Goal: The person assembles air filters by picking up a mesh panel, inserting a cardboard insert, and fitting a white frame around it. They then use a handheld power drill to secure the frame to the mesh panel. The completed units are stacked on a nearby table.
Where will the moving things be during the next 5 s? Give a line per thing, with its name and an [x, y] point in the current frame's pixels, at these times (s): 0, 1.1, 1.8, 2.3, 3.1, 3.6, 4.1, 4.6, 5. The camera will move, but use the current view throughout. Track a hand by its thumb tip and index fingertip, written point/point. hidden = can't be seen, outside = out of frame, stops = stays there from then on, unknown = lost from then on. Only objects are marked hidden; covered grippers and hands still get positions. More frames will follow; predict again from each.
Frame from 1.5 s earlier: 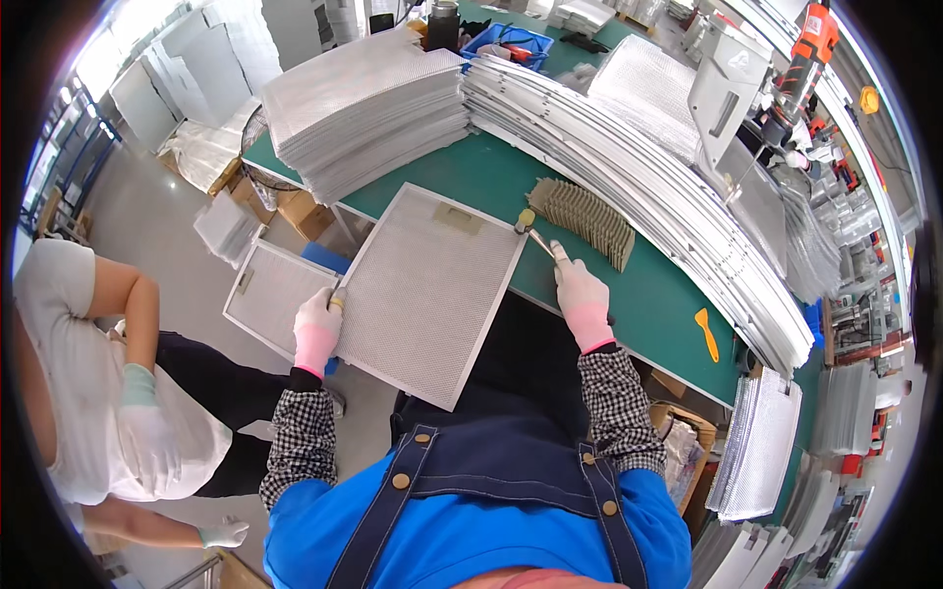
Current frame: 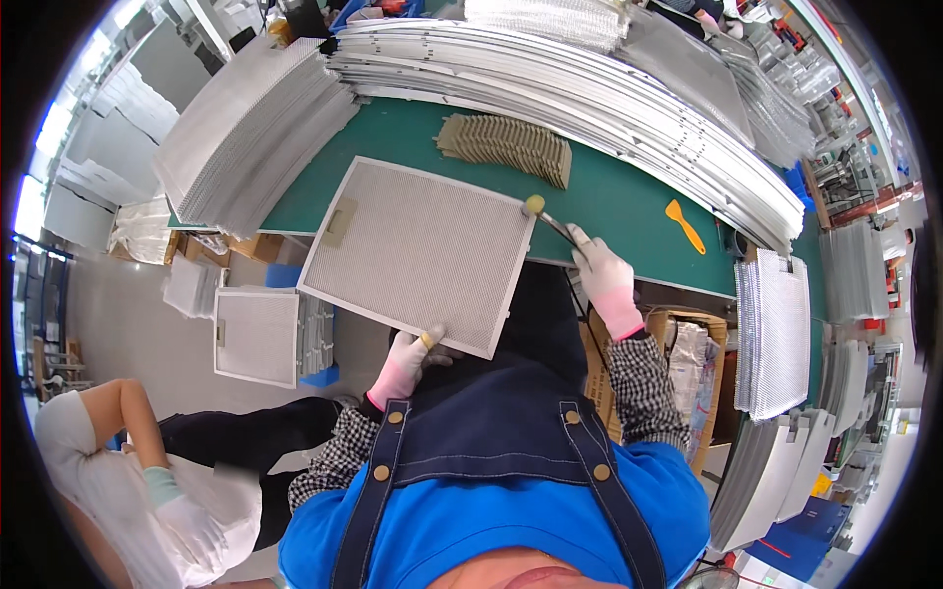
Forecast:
white-framed mesh filter: [420, 253] [258, 199] [262, 235] [206, 435] [263, 343] [270, 334] [193, 428] [186, 555] [186, 555]
small mallet with black handle: [566, 236] [652, 230] stops
left hand: [436, 326]/[442, 323] [240, 279]/[245, 262] [223, 245]/[237, 228] [226, 252]/[179, 222] [193, 299]/[199, 285] [201, 294]/[210, 286] [314, 324]/[324, 321] [423, 331]/[424, 334] [416, 335]/[412, 342]
right hand: [582, 252]/[578, 227] [756, 120]/[762, 109] [677, 103]/[687, 88] [393, 194]/[387, 181] [355, 233]/[348, 215] [353, 246]/[345, 227] [362, 224]/[356, 200] [397, 329]/[386, 322] [415, 341]/[409, 338]

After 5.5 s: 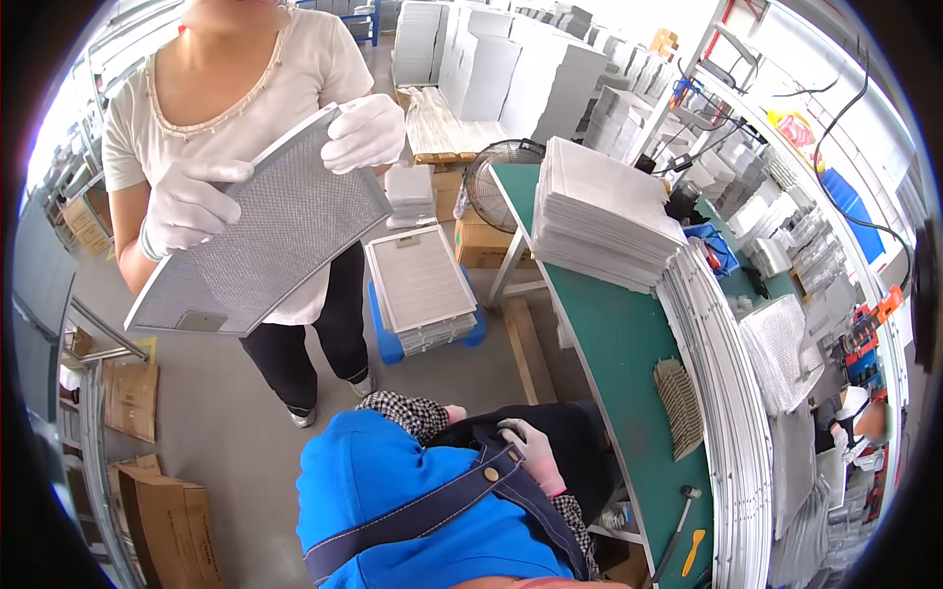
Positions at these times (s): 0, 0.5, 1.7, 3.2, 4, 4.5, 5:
thin mesh sheet: hidden hidden hidden [807, 529] [634, 455] [622, 452] hidden
left hand: [467, 429]/[460, 426] [463, 430]/[457, 426] [619, 299]/[619, 295] [700, 155]/[731, 154] [675, 330]/[688, 368] [672, 327]/[689, 370] [663, 340]/[675, 367]
right hand: [505, 431]/[503, 422] [506, 431]/[504, 423] [535, 445]/[529, 436] [763, 580]/[772, 579] [653, 505]/[662, 492] [648, 497]/[655, 485] [801, 437]/[805, 433]

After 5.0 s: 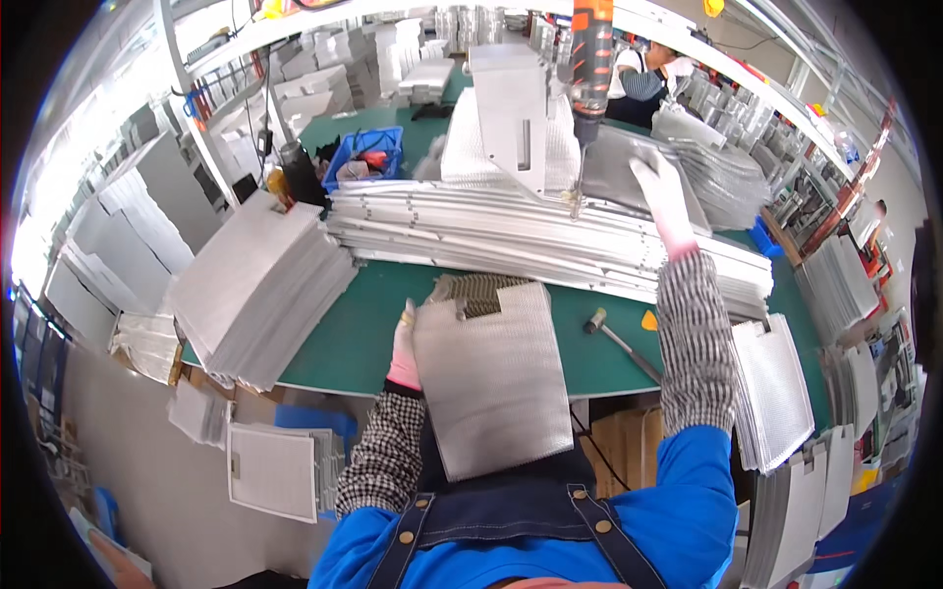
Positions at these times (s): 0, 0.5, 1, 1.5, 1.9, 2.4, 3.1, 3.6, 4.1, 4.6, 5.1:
notched mesh sheet stack: [492, 380] [493, 378] [491, 370] [495, 364] [493, 370] [484, 359] [499, 379] stops
left hand: [407, 303]/[447, 291] [422, 299]/[456, 288] [423, 291]/[456, 282] [428, 290]/[456, 280] [423, 292]/[450, 283] [423, 292]/[447, 283] [424, 300]/[454, 296] [411, 303]/[447, 298] [404, 308]/[438, 303] [410, 304]/[448, 297] [411, 305]/[446, 299]
right hand: [624, 170]/[623, 160] [569, 126]/[577, 109] [578, 111]/[579, 98] [608, 86]/[603, 80] [585, 96]/[584, 100] [572, 110]/[574, 109] [566, 121]/[570, 113] [551, 125]/[558, 119] [543, 123]/[550, 108] [584, 118]/[589, 113] [570, 102]/[576, 86]

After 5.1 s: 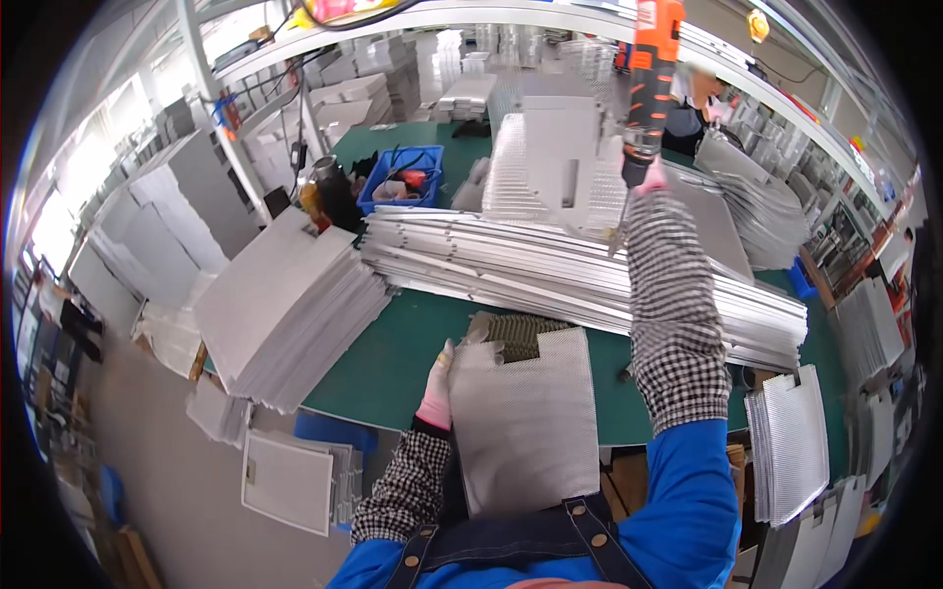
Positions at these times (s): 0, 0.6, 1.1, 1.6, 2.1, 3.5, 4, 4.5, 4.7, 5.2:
thin mesh sheet: [693, 221] [747, 270] [533, 435] hidden hidden hidden hidden hidden hidden hidden
thin mesh sheet: hidden hidden hidden hidden [673, 209] [693, 221] [754, 253] [567, 425] [536, 436] [532, 443]
right hand: [622, 137]/[629, 120] [743, 349]/[753, 329] [596, 427]/[590, 414] [619, 424]/[614, 413] [718, 246]/[734, 246] [747, 257]/[756, 250] [790, 293]/[791, 279] [625, 448]/[622, 426] [593, 453]/[587, 432] [589, 459]/[584, 442]

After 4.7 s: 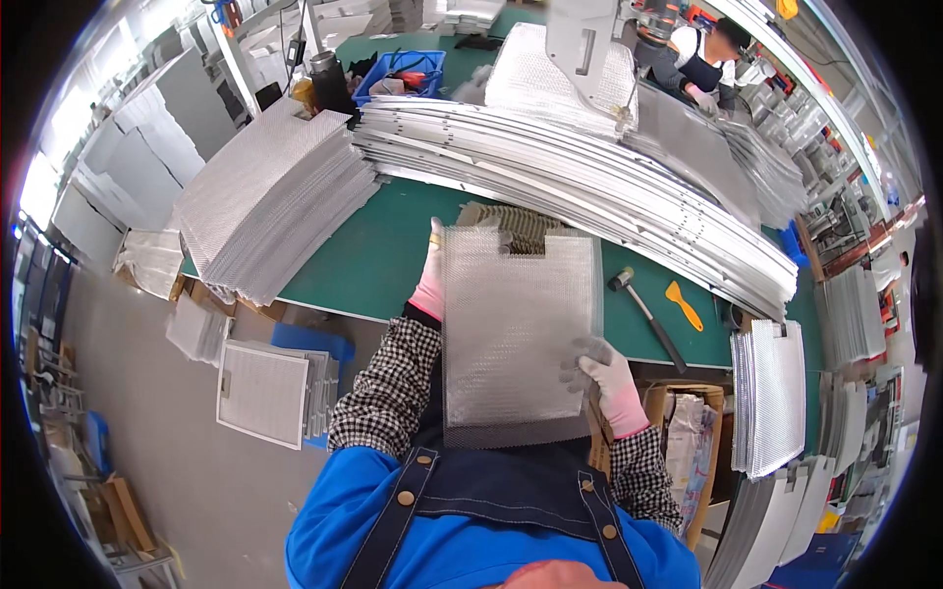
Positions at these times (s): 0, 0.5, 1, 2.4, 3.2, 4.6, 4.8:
notched mesh sheet stack: [517, 330] [516, 334] [525, 318] [509, 319] [490, 282] [490, 294] [484, 302]
shiny notched mesh sheet: [776, 395] [776, 395] [775, 395] [510, 319] hidden hidden hidden
left hand: [434, 217]/[494, 224] [439, 222]/[496, 228] [437, 211]/[484, 211] [404, 204]/[476, 197] [359, 195]/[415, 163] [368, 214]/[410, 186] [355, 216]/[406, 185]
right hand: [583, 360]/[577, 339] [578, 368]/[572, 352] [756, 393]/[777, 374] [582, 322]/[599, 290] [583, 330]/[601, 302] [576, 322]/[584, 309] [564, 326]/[565, 314]

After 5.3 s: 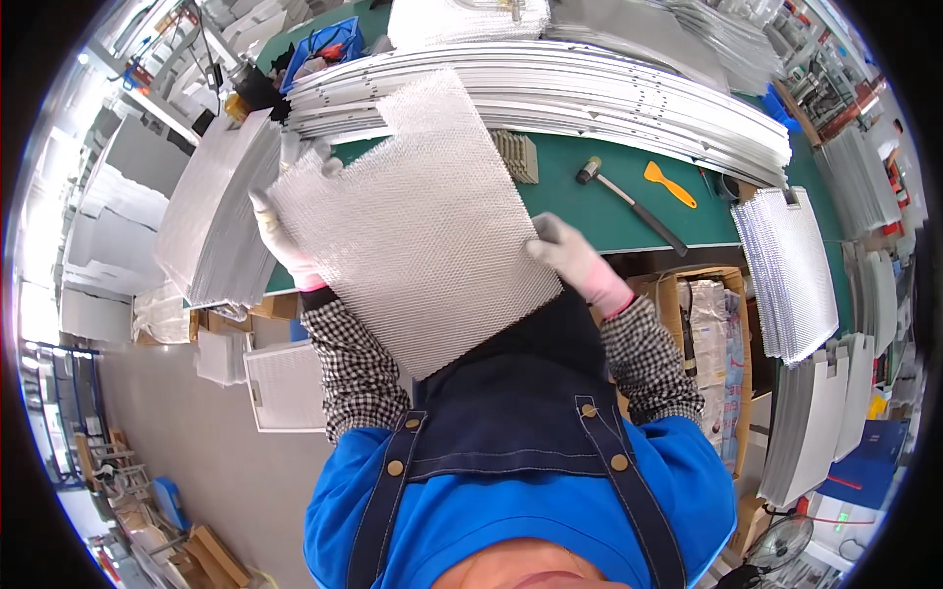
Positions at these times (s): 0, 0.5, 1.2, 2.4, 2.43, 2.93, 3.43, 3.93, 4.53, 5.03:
notched mesh sheet stack: [415, 228] [503, 266] [482, 305] [505, 282] stops
olive handle insert: hidden hidden [547, 156] [497, 192] [495, 192] [495, 191] [493, 199] [504, 202] [516, 212] [494, 203]
left hand: [248, 192]/[302, 134] [391, 218]/[444, 172] [409, 264]/[484, 212] [469, 214]/[452, 172] [477, 216]/[464, 180] [479, 225]/[451, 212] [480, 222]/[463, 195] [462, 200]/[471, 174] [495, 234]/[506, 202] [470, 221]/[460, 195]
right hand: [515, 253]/[520, 221] [566, 315]/[568, 295] [546, 178]/[549, 130] [517, 188]/[513, 181] [517, 189]/[513, 182] [519, 191]/[513, 185] [511, 194]/[499, 185] [550, 204]/[528, 180] [546, 211]/[541, 196] [517, 201]/[486, 185]

